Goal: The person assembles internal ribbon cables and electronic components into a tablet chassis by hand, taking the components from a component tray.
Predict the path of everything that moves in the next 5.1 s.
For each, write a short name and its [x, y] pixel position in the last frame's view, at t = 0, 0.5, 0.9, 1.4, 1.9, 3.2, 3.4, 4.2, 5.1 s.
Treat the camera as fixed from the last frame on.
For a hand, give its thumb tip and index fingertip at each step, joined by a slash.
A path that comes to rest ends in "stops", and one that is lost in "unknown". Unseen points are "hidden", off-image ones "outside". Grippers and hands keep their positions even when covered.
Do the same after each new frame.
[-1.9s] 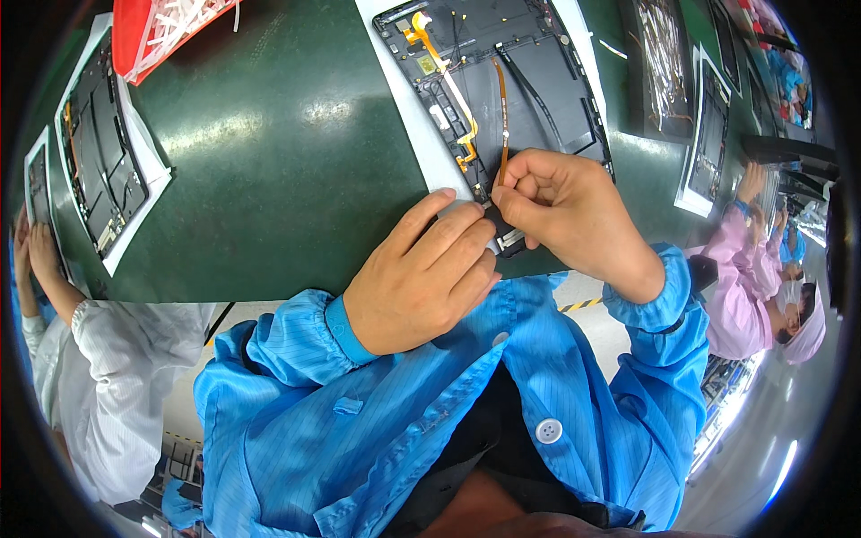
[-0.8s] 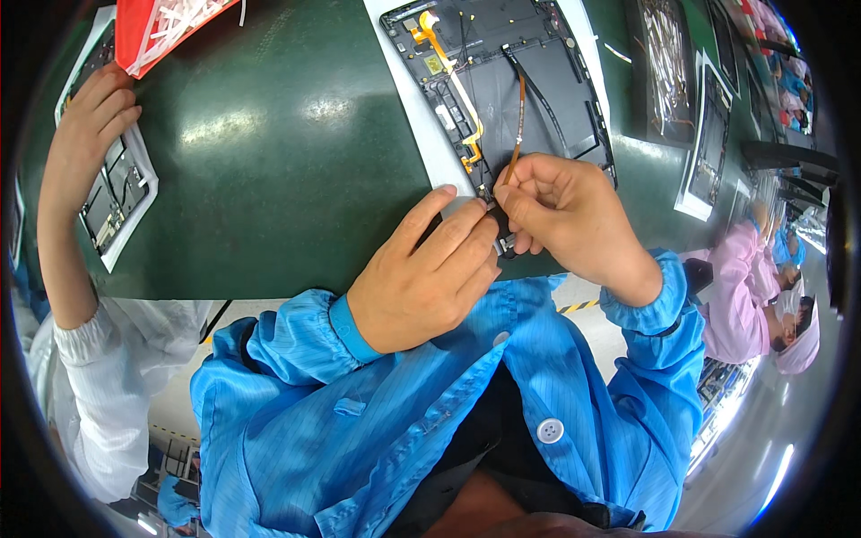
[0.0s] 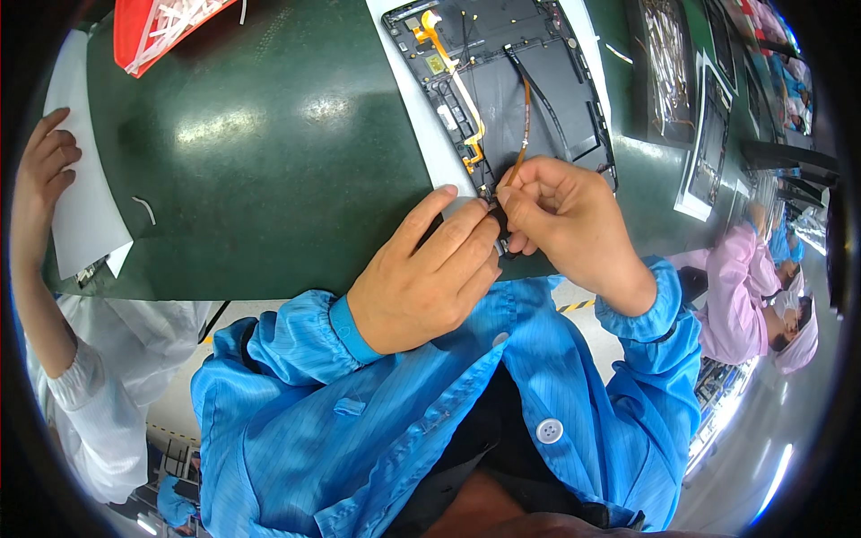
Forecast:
black tablet chassis on white sheet: [499, 108] [501, 110] [498, 105] [522, 125] [514, 111] hidden hidden hidden hidden
black tablet chassis on white sheet: hidden hidden hidden [758, 47] [758, 47] [758, 47] [758, 47] [758, 47] outside
thin orange ribbon cable: [525, 137] [525, 140] [510, 147] [636, 60] hidden hidden hidden hidden hidden
left hand: [483, 276]/[486, 250] [484, 278]/[486, 254] [481, 273]/[484, 246] [372, 180]/[377, 119] [384, 108]/[404, 123] unknown
right hand: [506, 200]/[504, 205] [503, 207]/[507, 205] [498, 220]/[503, 223] [686, 92]/[686, 90] [556, 152]/[594, 147] unknown

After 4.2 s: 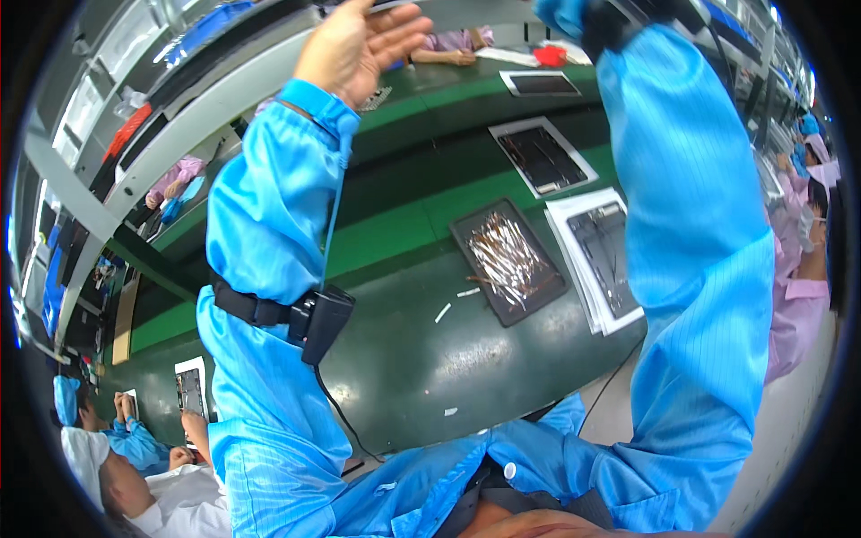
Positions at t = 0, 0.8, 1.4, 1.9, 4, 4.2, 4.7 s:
black tablet chassis on white sheet: [541, 157] [527, 165] [507, 142] [413, 362] stops
thin orange ribbon cable: hidden hidden hidden [488, 280] [419, 386] [430, 374] [437, 377]
left hand: outside/[391, 8] [501, 164]/[491, 177] [472, 139]/[477, 139] [388, 400]/[378, 379] [427, 428]/[429, 426] [424, 419]/[435, 414] [432, 428]/[437, 426]
right hand: outside [562, 169]/[574, 172] [541, 146]/[539, 147] [495, 275]/[495, 268] [428, 415]/[426, 408] [431, 400]/[431, 399] [433, 424]/[435, 420]

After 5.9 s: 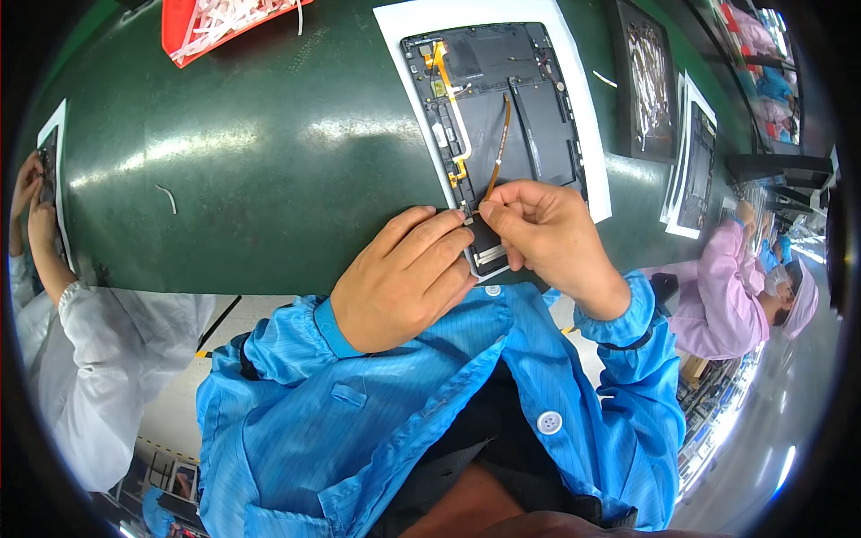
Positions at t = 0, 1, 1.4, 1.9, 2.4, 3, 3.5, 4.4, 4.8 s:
black tablet chassis on white sheet: [495, 130] [496, 129] [494, 128] [498, 137] [515, 144] [515, 144] [515, 144] [498, 132] [488, 128]
thin orange ribbon cable: [500, 152] [493, 149] [487, 148] [474, 149] [462, 147] [455, 246] [455, 230] [478, 190] [473, 189]
white backing strip: hidden hidden hidden hidden [488, 134] [501, 234] [561, 193] [645, 131] [645, 131]
left hand: [461, 284]/[460, 265] [459, 282]/[459, 254] [460, 281]/[460, 250] [449, 272]/[456, 241] [405, 177]/[419, 182] [449, 245]/[453, 240] [440, 246]/[443, 236] [464, 271]/[474, 236] [465, 276]/[473, 234]
right hand: [484, 209]/[480, 219] [481, 210]/[472, 221] [481, 210]/[473, 221] [478, 208]/[470, 221] [471, 222]/[465, 210] [475, 246]/[480, 228] [599, 147]/[605, 143] [486, 177]/[488, 164] [479, 178]/[481, 162]

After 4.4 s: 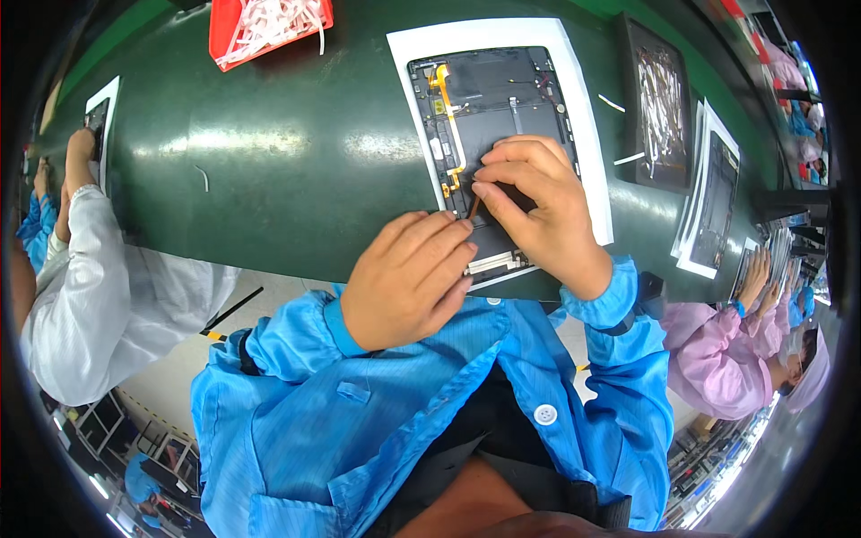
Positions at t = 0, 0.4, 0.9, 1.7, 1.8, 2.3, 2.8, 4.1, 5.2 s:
black tablet chassis on white sheet: [495, 148] [489, 145] [489, 145] [492, 142] [493, 143] [492, 146] [492, 145] [315, 54] hidden
thin orange ribbon cable: [475, 202] [473, 201] [474, 203] [475, 171] [475, 178] [475, 190] [476, 194] hidden hidden
left hand: [457, 277]/[468, 244] [459, 284]/[468, 243] [454, 286]/[470, 247] [453, 283]/[472, 245] [452, 282]/[472, 245] [455, 283]/[476, 248] [459, 285]/[475, 248] [213, 85]/[210, 67] [664, 248]/[655, 228]
right hand: [484, 190]/[486, 178] [479, 191]/[480, 175] [479, 191]/[481, 178] [483, 185]/[491, 156] [485, 181]/[492, 162] [486, 180]/[490, 168] [486, 178]/[488, 166] [590, 167]/[613, 139] [715, 202]/[710, 218]

